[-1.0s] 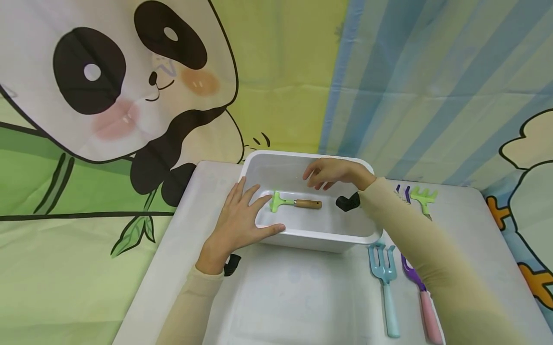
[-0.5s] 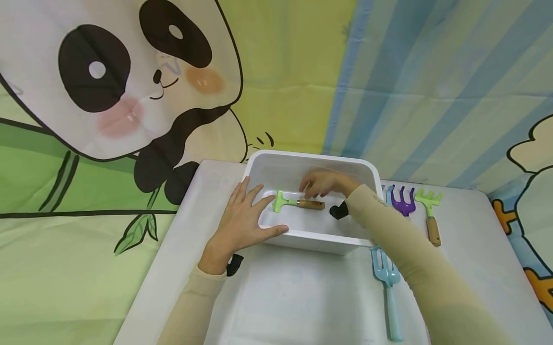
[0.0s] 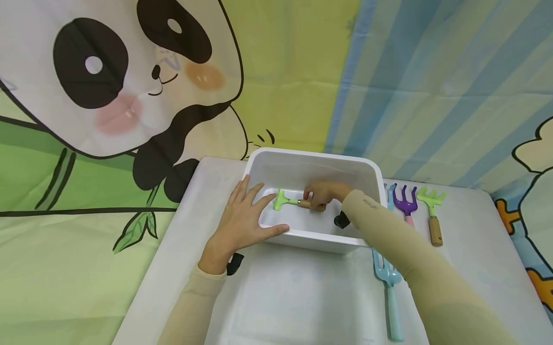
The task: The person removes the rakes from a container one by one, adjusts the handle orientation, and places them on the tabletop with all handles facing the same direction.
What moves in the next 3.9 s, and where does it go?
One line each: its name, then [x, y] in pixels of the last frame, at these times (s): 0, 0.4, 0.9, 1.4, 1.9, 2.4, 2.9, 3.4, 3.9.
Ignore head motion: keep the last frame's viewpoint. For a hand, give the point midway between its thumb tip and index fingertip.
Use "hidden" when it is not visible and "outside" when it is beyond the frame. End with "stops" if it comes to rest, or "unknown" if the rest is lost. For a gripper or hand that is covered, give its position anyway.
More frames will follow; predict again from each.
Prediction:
small green rake with wooden handle: [300, 203] [298, 204] [298, 205] [302, 208] [300, 209] [300, 204] [312, 196] [326, 193] [344, 193]
right hand: [306, 205] [305, 207] [304, 209] [308, 212] [305, 213] [304, 209] [316, 202] [330, 199] [350, 199]

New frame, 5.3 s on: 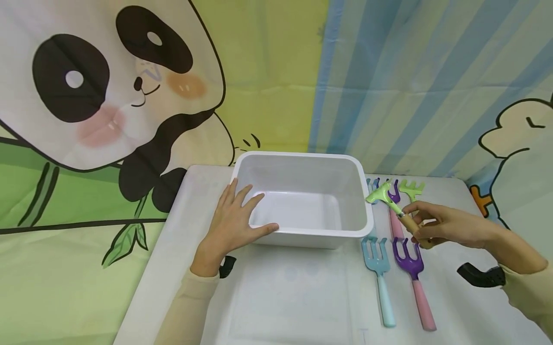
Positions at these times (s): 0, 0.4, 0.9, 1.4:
small green rake with wooden handle: [401, 215] [418, 230] [441, 246] [447, 261]
right hand: [408, 225] [424, 240] [443, 259] [449, 272]

